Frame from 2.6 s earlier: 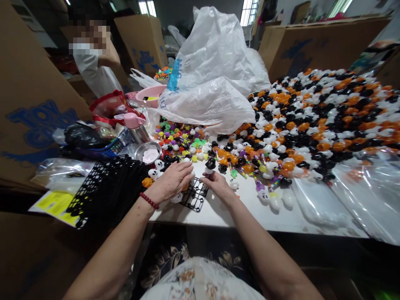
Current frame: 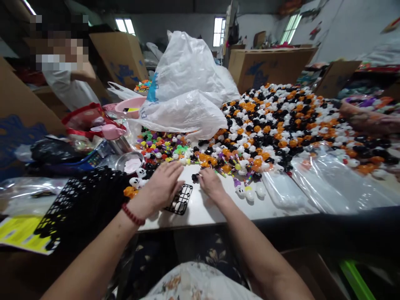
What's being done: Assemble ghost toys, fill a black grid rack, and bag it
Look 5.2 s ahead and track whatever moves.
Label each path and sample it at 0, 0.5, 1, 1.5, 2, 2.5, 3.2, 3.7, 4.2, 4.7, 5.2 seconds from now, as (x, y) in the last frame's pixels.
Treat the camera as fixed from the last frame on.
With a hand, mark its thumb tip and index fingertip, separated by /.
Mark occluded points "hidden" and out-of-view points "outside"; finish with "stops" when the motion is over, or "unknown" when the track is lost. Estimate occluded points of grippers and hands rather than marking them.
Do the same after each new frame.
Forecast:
orange pumpkin toy: hidden hidden (190, 191) (181, 195) (178, 195) (178, 195) (178, 195) hidden hidden hidden hidden
orange pumpkin toy: hidden hidden hidden hidden hidden hidden (198, 177) (183, 182) hidden hidden hidden
left hand: (183, 185)/(186, 173) (183, 220)/(185, 208) (180, 219)/(181, 207) (177, 220)/(182, 208) (178, 219)/(182, 209) (178, 218)/(181, 209) (176, 223)/(181, 209) (180, 197)/(184, 186) (185, 192)/(187, 178) stops
right hand: (199, 176)/(197, 175) (223, 171)/(221, 171) (180, 202)/(182, 202) (180, 202)/(178, 201) (223, 169)/(221, 167) (228, 159)/(231, 160) (193, 190)/(195, 189) (186, 192)/(181, 191) (182, 194)/(179, 194) (213, 168)/(212, 164) (227, 158)/(229, 159)

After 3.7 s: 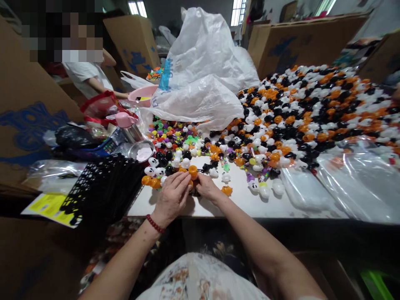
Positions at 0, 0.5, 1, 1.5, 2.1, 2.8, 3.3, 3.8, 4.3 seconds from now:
left hand: (189, 187)/(194, 176) (194, 183)/(197, 168) (196, 183)/(197, 172) (196, 181)/(196, 169) (192, 180)/(194, 169) (192, 177)/(195, 166) (199, 175)/(202, 164) (200, 175)/(201, 166) (199, 177)/(200, 167)
right hand: (195, 182)/(191, 181) (192, 184)/(188, 184) (225, 160)/(224, 156) (242, 150)/(243, 152) (210, 174)/(208, 174) (195, 175)/(191, 173) (193, 177)/(189, 174) (240, 154)/(237, 156) (221, 164)/(219, 163)

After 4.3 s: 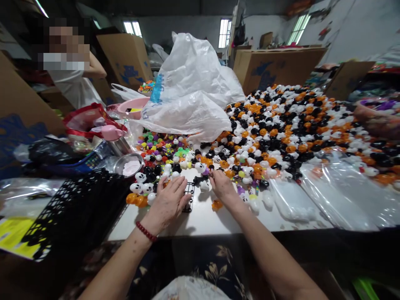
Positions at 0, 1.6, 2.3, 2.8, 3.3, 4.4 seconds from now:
white ghost toy: (201, 168) (184, 174) (184, 179) stops
black ghost toy: hidden hidden hidden (195, 190) (191, 203) (189, 199)
left hand: (189, 194)/(190, 183) (190, 216)/(196, 197) (193, 229)/(196, 214) (193, 227)/(195, 215) stops
right hand: (211, 177)/(210, 177) (187, 181)/(185, 181) (204, 167)/(205, 167) (203, 202)/(200, 199) (202, 210)/(198, 205) (190, 209)/(188, 208)

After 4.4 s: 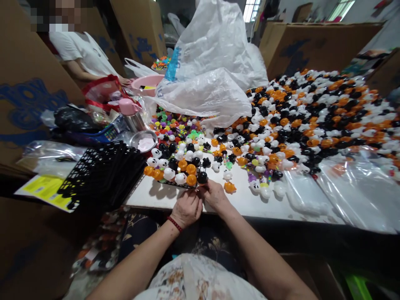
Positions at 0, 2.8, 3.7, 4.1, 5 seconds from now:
black ghost toy: (202, 178) (199, 191) (199, 191) (199, 191) hidden
left hand: (201, 202)/(203, 195) (183, 188)/(186, 184) (190, 211)/(197, 205) (191, 220)/(198, 214) (209, 191)/(211, 173)
right hand: (201, 188)/(199, 186) (214, 170)/(216, 164) (203, 190)/(199, 188) (202, 189)/(200, 188) (205, 182)/(201, 179)

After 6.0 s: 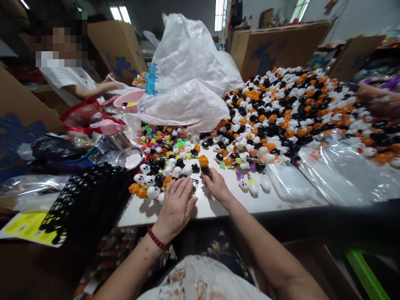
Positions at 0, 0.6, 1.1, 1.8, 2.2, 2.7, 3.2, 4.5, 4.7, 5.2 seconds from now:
black grid rack: (166, 187) (166, 189) (165, 189) (165, 188) (165, 188) (164, 187) (165, 186) (165, 198) (165, 200) (168, 196)
orange pumpkin toy: (204, 163) (200, 176) (195, 180) hidden hidden hidden hidden (176, 208) stops
white ghost toy: hidden hidden hidden hidden hidden (207, 168) (198, 171) (186, 202) stops
left hand: (193, 198)/(196, 181) (193, 198)/(196, 182) (196, 192)/(197, 174) (203, 193)/(204, 183) (202, 192)/(202, 183) (197, 188)/(200, 178) (197, 188)/(199, 177) (135, 211)/(145, 195) (129, 198)/(148, 187) (132, 180)/(152, 170)
right hand: (205, 176)/(203, 176) (196, 188)/(195, 181) (194, 191)/(191, 189) (221, 171)/(220, 170) (231, 162)/(233, 164) (198, 177)/(200, 176) (198, 180)/(196, 180) (195, 201)/(193, 202) (195, 197)/(189, 194) (175, 164)/(172, 161)

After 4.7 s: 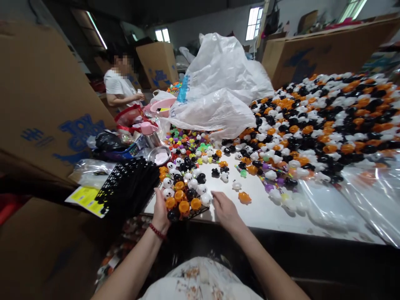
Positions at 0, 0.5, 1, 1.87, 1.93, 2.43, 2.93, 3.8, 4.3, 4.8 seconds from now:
black grid rack: (184, 196) (186, 192) (191, 190) (192, 191) (191, 192) (191, 193) (190, 192) (185, 191) (184, 184) (184, 184)
left hand: (158, 187)/(173, 180) (161, 172)/(177, 166) (160, 165)/(170, 159) (170, 157)/(174, 154) (170, 158)/(174, 153) (181, 162)/(182, 154) (172, 158)/(175, 155) (188, 154)/(190, 154) unknown
right hand: (214, 197)/(208, 193) (198, 163)/(195, 161) (205, 159)/(203, 154) (193, 159)/(197, 153) (194, 158)/(198, 153) (185, 164)/(194, 150) (191, 156)/(193, 151) (188, 156)/(188, 152) (309, 195)/(336, 193) (313, 187)/(305, 188)

